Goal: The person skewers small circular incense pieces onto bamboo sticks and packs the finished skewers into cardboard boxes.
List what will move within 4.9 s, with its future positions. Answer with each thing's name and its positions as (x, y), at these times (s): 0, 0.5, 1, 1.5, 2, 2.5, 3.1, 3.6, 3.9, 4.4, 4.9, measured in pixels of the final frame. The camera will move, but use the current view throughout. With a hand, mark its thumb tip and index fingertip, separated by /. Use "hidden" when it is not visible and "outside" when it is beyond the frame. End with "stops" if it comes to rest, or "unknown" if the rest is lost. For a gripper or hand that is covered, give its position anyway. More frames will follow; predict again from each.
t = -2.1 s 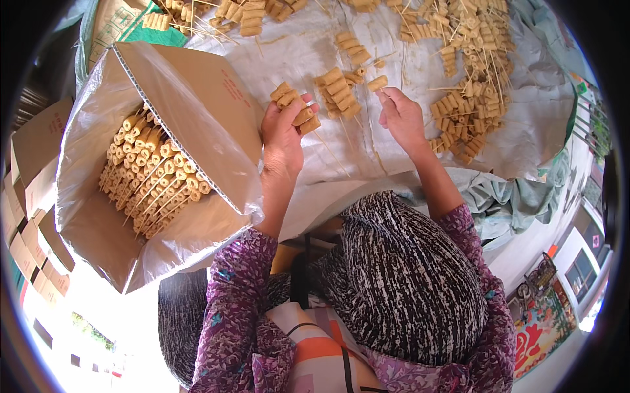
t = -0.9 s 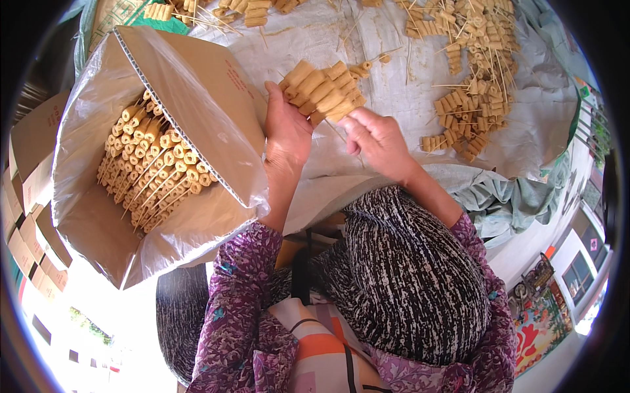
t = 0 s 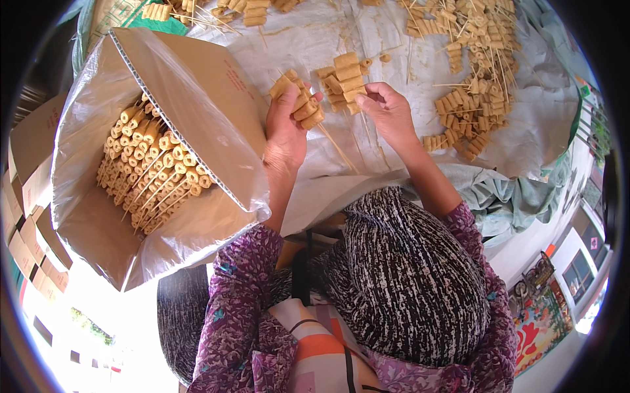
bunch of incense skewers: (296, 99) (297, 96) (298, 99) (302, 91) (307, 92) (311, 99) (301, 100) (299, 101) (307, 99) (307, 92) (363, 80)
incense skewer: (350, 83) (309, 104) hidden hidden hidden hidden hidden hidden hidden hidden hidden
incense skewer: (364, 67) (364, 67) (338, 70) (330, 86) hidden hidden hidden hidden hidden hidden hidden
incense skewer: (331, 88) (331, 88) (331, 88) (331, 88) (331, 88) (331, 88) (331, 88) (344, 79) (340, 98) hidden hidden
left hand: (286, 85)/(298, 79) (305, 89)/(295, 76) (294, 88)/(299, 78) (297, 85)/(302, 67) (295, 85)/(315, 72) (295, 91)/(317, 80) (300, 93)/(304, 80) (291, 92)/(296, 80) (300, 95)/(308, 81) (306, 99)/(315, 80) (391, 115)/(342, 56)
right hand: (356, 97)/(357, 91) (322, 117)/(325, 107) (364, 71)/(352, 55) (327, 88)/(315, 86) (324, 94)/(313, 76) (327, 99)/(319, 83) (360, 73)/(359, 66) (333, 91)/(333, 69) (330, 90)/(319, 77) (330, 76)/(320, 65) (363, 98)/(357, 67)

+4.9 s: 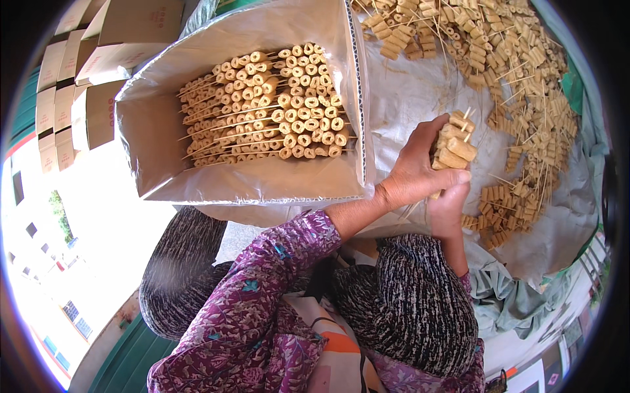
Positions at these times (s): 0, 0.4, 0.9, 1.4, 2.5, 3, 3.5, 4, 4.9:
bunch of incense skewers: (454, 145) (539, 191) (284, 62) (298, 71) (308, 76) hidden hidden hidden hidden
left hand: (463, 179)/(445, 120) (533, 280)/(539, 121) (277, 105)/(288, 26) (287, 110)/(309, 46) (295, 110)/(311, 59) (273, 92)/(280, 81) (274, 106)/(273, 96) (283, 104)/(285, 92) (275, 98)/(276, 85)
right hand: (447, 158)/(451, 134) (441, 149)/(436, 133) (425, 152)/(418, 140) (414, 161)/(407, 154) (409, 166)/(401, 159) stops

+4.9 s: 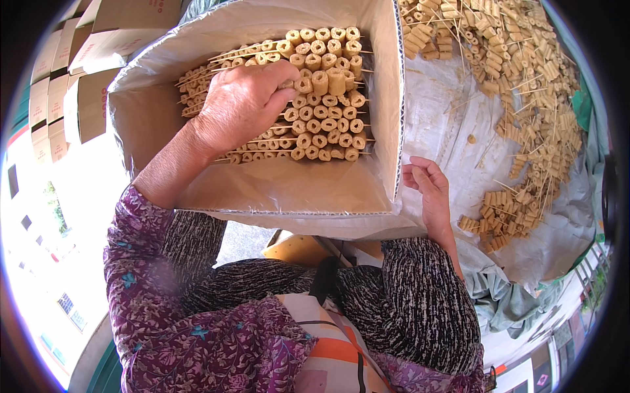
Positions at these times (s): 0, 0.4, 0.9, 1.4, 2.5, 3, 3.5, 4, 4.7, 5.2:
incense skewer: (317, 83) (325, 81) (331, 71) (344, 68) (349, 67) (356, 67) (359, 77) (356, 80) (353, 79) (349, 84)
left hand: (289, 92)/(291, 77) (298, 92)/(299, 78) (314, 80)/(307, 72) (327, 78)/(322, 65) (331, 73)/(328, 61) (334, 79)/(333, 65) (334, 91)/(333, 76) (336, 88)/(337, 77) (334, 85)/(339, 70) (306, 64)/(306, 56)
right hand: (417, 168)/(410, 161) (438, 160)/(433, 149) (340, 114)/(342, 100) (360, 123)/(359, 105) (355, 139)/(348, 92) (355, 138)/(346, 93) (359, 140)/(351, 102) (377, 118)/(381, 110) (377, 79)/(375, 64) (379, 81)/(377, 77)

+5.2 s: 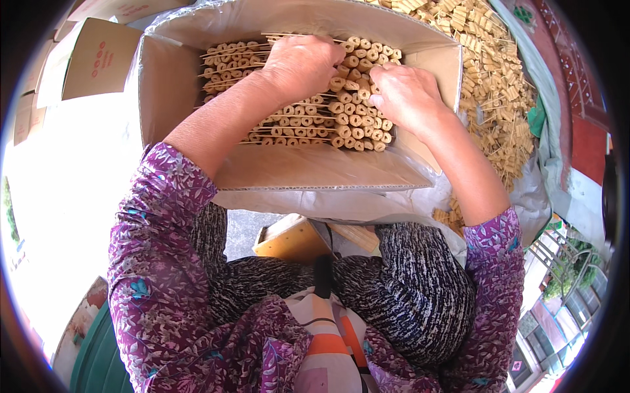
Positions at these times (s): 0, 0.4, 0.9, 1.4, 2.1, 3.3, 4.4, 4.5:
incense skewer: (360, 88) (365, 89) (456, 88) (483, 102) (470, 108) (372, 38) (360, 44) (363, 45)
left hand: (332, 67)/(331, 60) (335, 75)/(333, 66) (341, 51)/(346, 39) (339, 63)/(341, 37) (352, 65)/(359, 45) (365, 80)/(368, 62) (360, 83)/(368, 74) (361, 83)/(369, 75)
right hand: (386, 90)/(382, 87) (393, 90)/(390, 88) (469, 97)/(477, 85) (500, 117)/(494, 99) (485, 122)/(482, 108) (394, 52)/(395, 44) (386, 62)/(384, 61) (389, 62)/(385, 60)

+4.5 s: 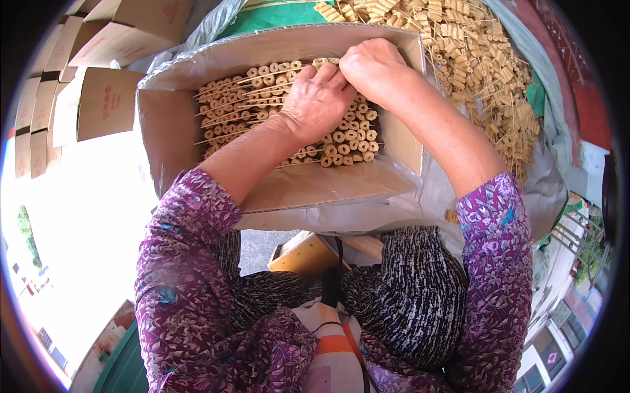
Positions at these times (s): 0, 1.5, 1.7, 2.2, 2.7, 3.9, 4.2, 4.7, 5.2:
plastic-lined cardboard box: (282, 118) (271, 131) (272, 131) (273, 130) (275, 127) (291, 118) stops
incense skewer: hidden hidden hidden hidden hidden (484, 156) (482, 158) (440, 158) (399, 152)
left hand: (337, 100)/(344, 90) (312, 142)/(321, 131) (310, 141)/(318, 131) (305, 126)/(314, 111) (304, 111)/(310, 87) (425, 221)/(436, 193) (381, 178)/(389, 163) (388, 158)/(386, 149) (401, 147)/(399, 141)
right hand: (359, 73)/(357, 72) (378, 177)/(374, 175) (378, 177)/(373, 175) (378, 177)/(373, 175) (377, 177)/(373, 175) (465, 173)/(461, 170) (472, 172)/(467, 172) (418, 172)/(411, 173) (386, 179)/(379, 181)

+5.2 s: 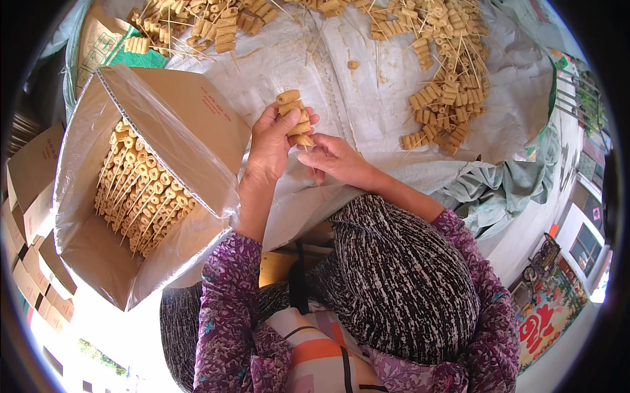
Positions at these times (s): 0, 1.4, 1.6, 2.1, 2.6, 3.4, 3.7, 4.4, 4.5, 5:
incense skewer: (294, 118) (285, 97) (303, 119) (307, 123) (293, 114) (283, 108) (285, 108) (292, 114) (289, 116) (303, 117)
incense skewer: hidden (425, 101) (384, 104) (317, 91) (310, 97) (292, 109) (295, 110) (302, 115) (299, 117) hidden
incense skewer: hidden hidden (397, 123) (397, 123) (397, 123) (397, 123) (397, 123) (394, 122) (369, 125) (308, 112)
left hand: (298, 106)/(298, 97) (286, 88)/(287, 79) (304, 107)/(308, 102) (304, 107)/(310, 106) (284, 103)/(292, 95) (285, 98)/(288, 92) (289, 102)/(288, 96) (284, 100)/(294, 94) (285, 101)/(295, 95) (293, 101)/(312, 101)
right hand: (303, 152)/(301, 155) (431, 90)/(437, 83) (400, 87)/(396, 87) (328, 94)/(339, 84) (316, 116)/(319, 107) (302, 152)/(292, 140) (304, 157)/(294, 147) (385, 116)/(397, 105) (375, 114)/(374, 104) (306, 129)/(292, 122)

